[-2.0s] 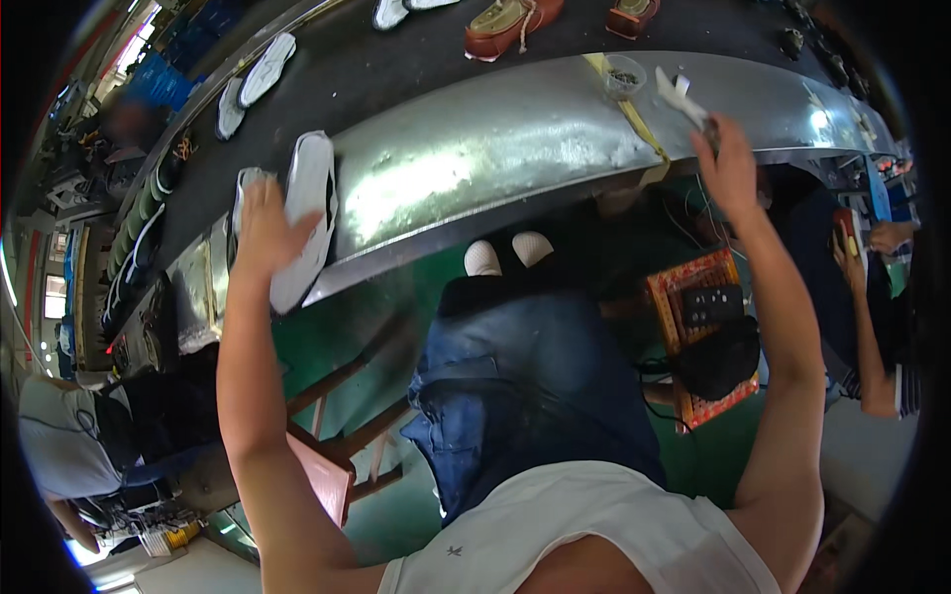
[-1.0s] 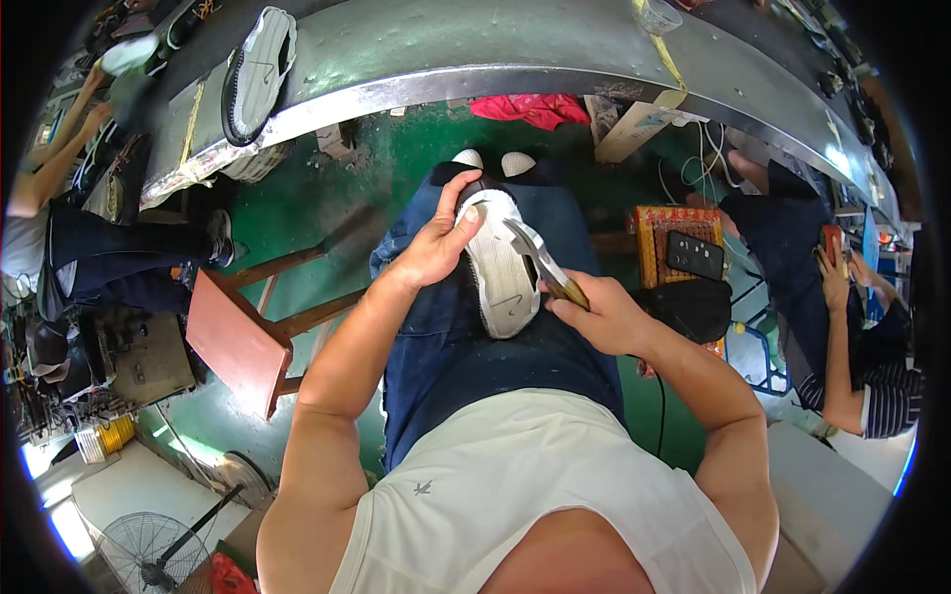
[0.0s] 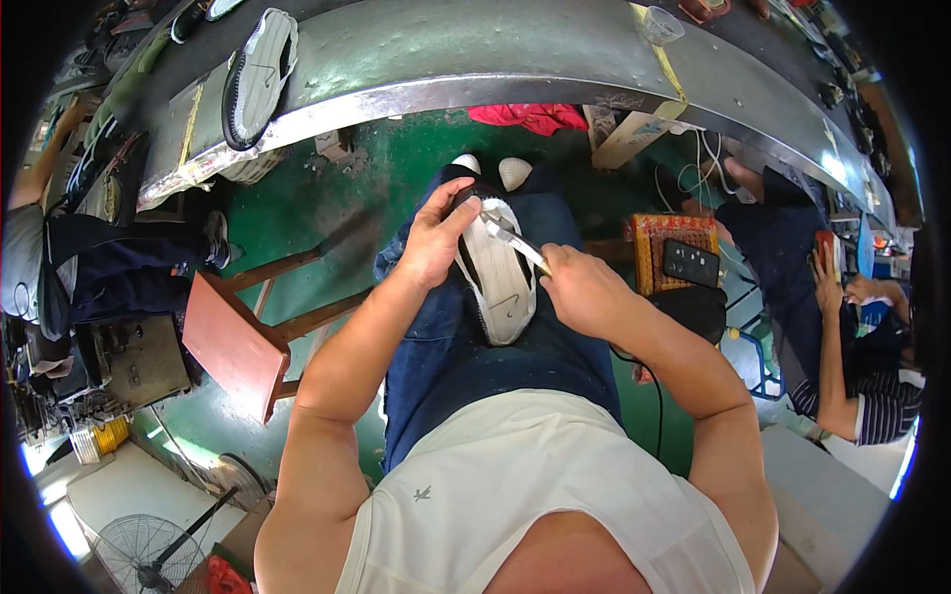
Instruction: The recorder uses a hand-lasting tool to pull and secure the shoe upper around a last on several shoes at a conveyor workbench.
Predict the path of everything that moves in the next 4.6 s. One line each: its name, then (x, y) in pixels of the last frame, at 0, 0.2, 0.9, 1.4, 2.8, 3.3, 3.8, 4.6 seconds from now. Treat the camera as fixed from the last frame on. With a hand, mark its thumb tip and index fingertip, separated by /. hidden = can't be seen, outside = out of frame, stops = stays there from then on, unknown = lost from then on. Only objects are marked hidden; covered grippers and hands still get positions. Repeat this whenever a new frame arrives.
metal lasting pliers: (520, 245) (553, 246) (583, 229) (629, 311) (543, 309) (581, 263) (569, 256) (610, 283)
black shoe on green last: (498, 267) (498, 266) (536, 295) (536, 315) (538, 264) (539, 265) (535, 267) (525, 229)
left hand: (476, 203)/(474, 185) (484, 212)/(479, 187) (539, 334)/(544, 278) (539, 365)/(516, 290) (492, 262)/(495, 254) (524, 283)/(537, 248) (511, 315)/(497, 248) (545, 214)/(532, 157)
right hand: (552, 277)/(557, 267) (550, 304)/(558, 270) (560, 285)/(563, 247) (561, 339)/(579, 291) (571, 334)/(571, 318) (596, 289)/(600, 273) (576, 273)/(584, 273) (597, 319)/(594, 296)

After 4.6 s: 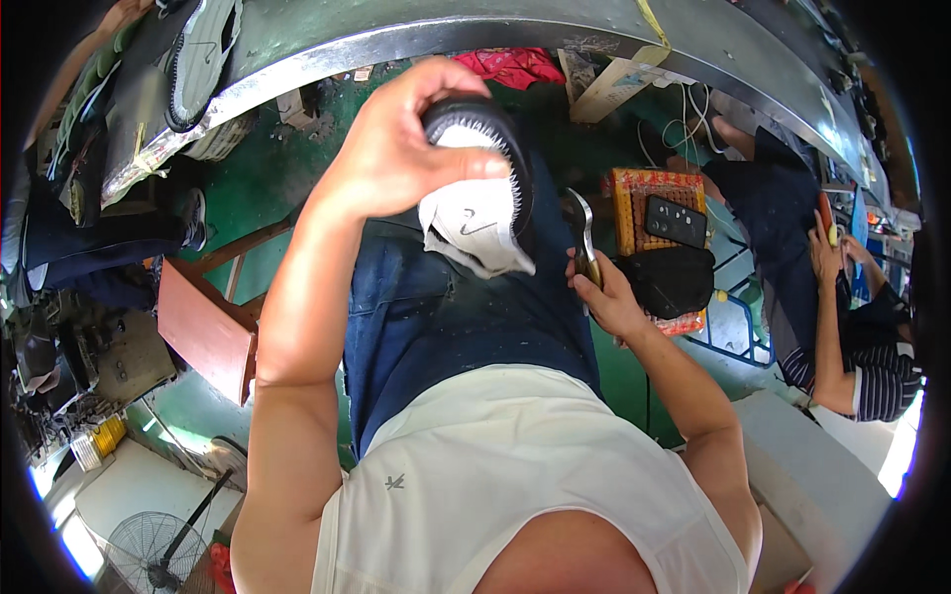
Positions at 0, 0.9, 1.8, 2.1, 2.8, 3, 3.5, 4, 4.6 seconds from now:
metal lasting pliers: (585, 242) (506, 225) (526, 233) (523, 180) (503, 265) (499, 265) (515, 278) (514, 314) (512, 272)
black shoe on green last: (475, 186) (484, 234) (485, 236) (489, 234) (489, 234) (485, 234) (488, 238) (488, 235) (492, 228)
left hand: (498, 167)/(481, 104) (450, 205)/(475, 203) (476, 210)/(483, 178) (488, 213)/(478, 168) (492, 214)/(489, 198) (487, 210)/(486, 196) (490, 221)/(486, 203) (490, 237)/(465, 193) (481, 279)/(448, 222)
right hand: (573, 282)/(568, 256) (524, 253)/(541, 246) (531, 244)/(523, 260) (530, 179)/(530, 207) (534, 287)/(543, 268) (527, 288)/(537, 272) (532, 305)/(538, 293) (547, 321)/(551, 313) (521, 288)/(537, 282)

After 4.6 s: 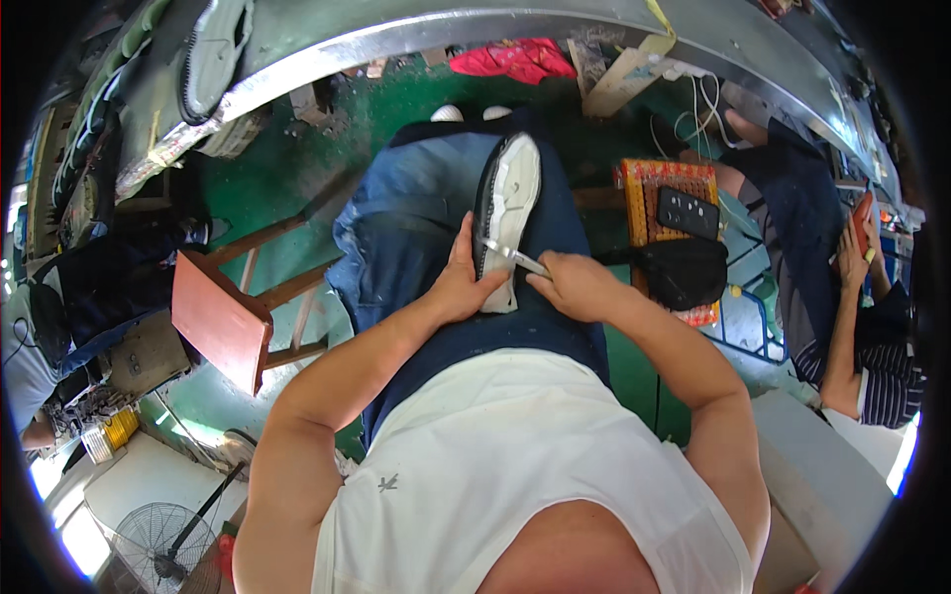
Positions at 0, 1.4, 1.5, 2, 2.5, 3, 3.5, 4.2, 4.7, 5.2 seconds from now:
metal lasting pliers: (525, 263) (558, 221) (558, 222) (549, 214) (506, 207) (496, 195) (537, 172) hidden hidden (530, 240)
black shoe on green last: (505, 220) outside stops
black shoe on green last: (214, 55) (212, 73) (228, 70) (467, 220) (468, 224) (459, 222) (494, 259) (497, 214) (507, 221) (518, 220)
left hand: (494, 270)/(461, 214) (230, 6)/(223, 10) (225, 7)/outside (445, 149)/(453, 131) (457, 163)/(453, 133) (435, 168)/(436, 136) (491, 309)/(493, 238) (462, 207)/(457, 197) (470, 263)/(490, 196) (492, 248)/(487, 206)
right hand: (533, 279)/(550, 273) (563, 233)/(558, 252) (558, 237)/(557, 255) (551, 258)/(549, 245) (506, 241)/(495, 242) (507, 220)/(513, 208) (516, 229)/(510, 202) (509, 208)/(526, 200) (536, 223)/(541, 215) (556, 257)/(561, 242)

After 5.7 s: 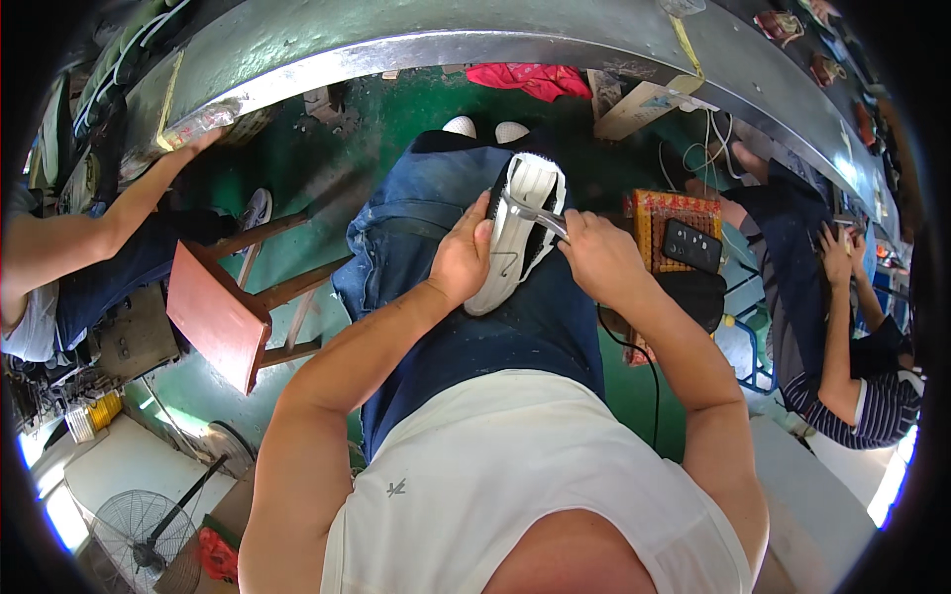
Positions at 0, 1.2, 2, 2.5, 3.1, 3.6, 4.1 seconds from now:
metal lasting pliers: (541, 218) (588, 225) (557, 249) (549, 224) (542, 231) (587, 230) (565, 206)
black shoe on green last: (516, 233) (518, 214) (521, 238) (515, 241) (515, 233) (517, 239) (513, 248)
left hand: (482, 221)/(483, 193) (474, 270)/(471, 194) (496, 229)/(492, 221) (497, 199)/(516, 202) (516, 196)/(517, 190) (532, 199)/(522, 200) (536, 213)/(514, 207)
right hand: (566, 248)/(575, 230) (589, 251)/(579, 255) (572, 288)/(569, 275) (564, 254)/(580, 250) (534, 258)/(541, 269) (588, 247)/(580, 262) (570, 230)/(583, 246)

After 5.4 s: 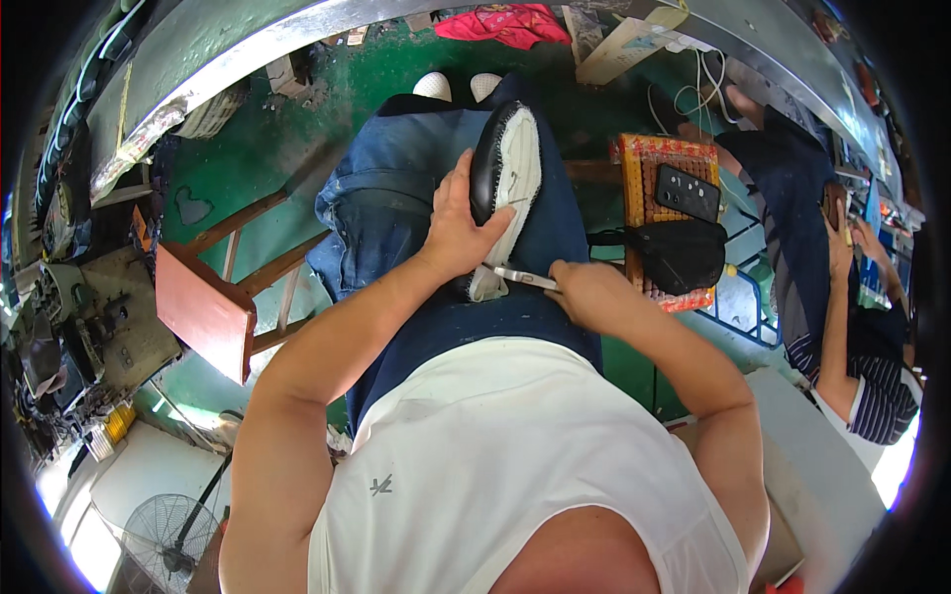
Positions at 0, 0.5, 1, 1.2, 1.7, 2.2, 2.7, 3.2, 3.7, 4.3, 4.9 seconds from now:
metal lasting pliers: (523, 278) (506, 248) (526, 268) (544, 244) stops
black shoe on green last: (504, 193) (498, 193) (410, 43) (413, 24) (405, 12) (395, 2) outside outside stops
left hand: (495, 213)/(460, 152) (486, 251)/(445, 183) (317, 47)/(420, 32) (341, 17)/(438, 1) (340, 13)/outside outside unknown
right hand: (551, 291)/(565, 281) (525, 270)/(546, 263) (548, 290)/(560, 264) (536, 220)/(541, 171) (465, 118)/(446, 91) (450, 0)/outside outside outside outside unknown

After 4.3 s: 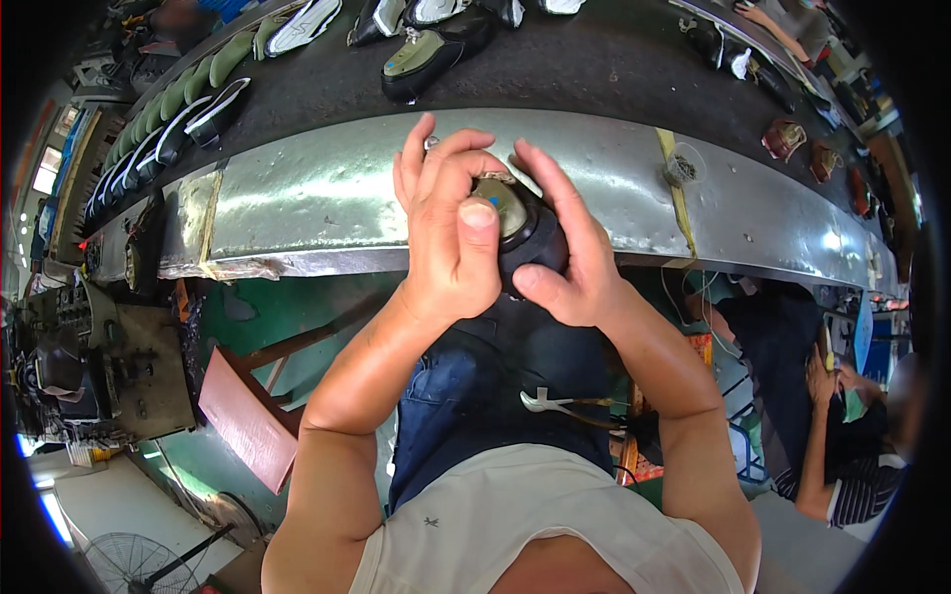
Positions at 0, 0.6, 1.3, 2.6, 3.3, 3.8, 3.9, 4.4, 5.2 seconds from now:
metal lasting pliers: (562, 405) (562, 405) (562, 405) (562, 405) (562, 405) (562, 405) (562, 405) (555, 435) (533, 365)
black shoe on green last: (505, 226) (510, 223) (508, 219) (509, 52) (509, 52) (509, 52) (509, 52) (509, 52) hidden
black shoe with white insole: (305, 24) (305, 24) (305, 24) (305, 24) (321, 46) (319, 279) (414, 364) (519, 432) (495, 432)
left hand: (487, 207)/(498, 169) (505, 169)/(526, 181) (511, 199)/(481, 159) (269, 51)/(265, 72) (309, 63)/(309, 71) (345, 339)/(346, 286) (419, 403)/(402, 333) (575, 391)/(557, 345) (482, 367)/(482, 332)
right hand: (508, 285)/(542, 151) (501, 268)/(550, 170) (554, 263)/(549, 196) (508, 160)/(510, 111) (493, 157)/(506, 111) (520, 330)/(524, 313) (543, 411)/(549, 394) (572, 480)/(579, 449) (539, 430)/(526, 420)

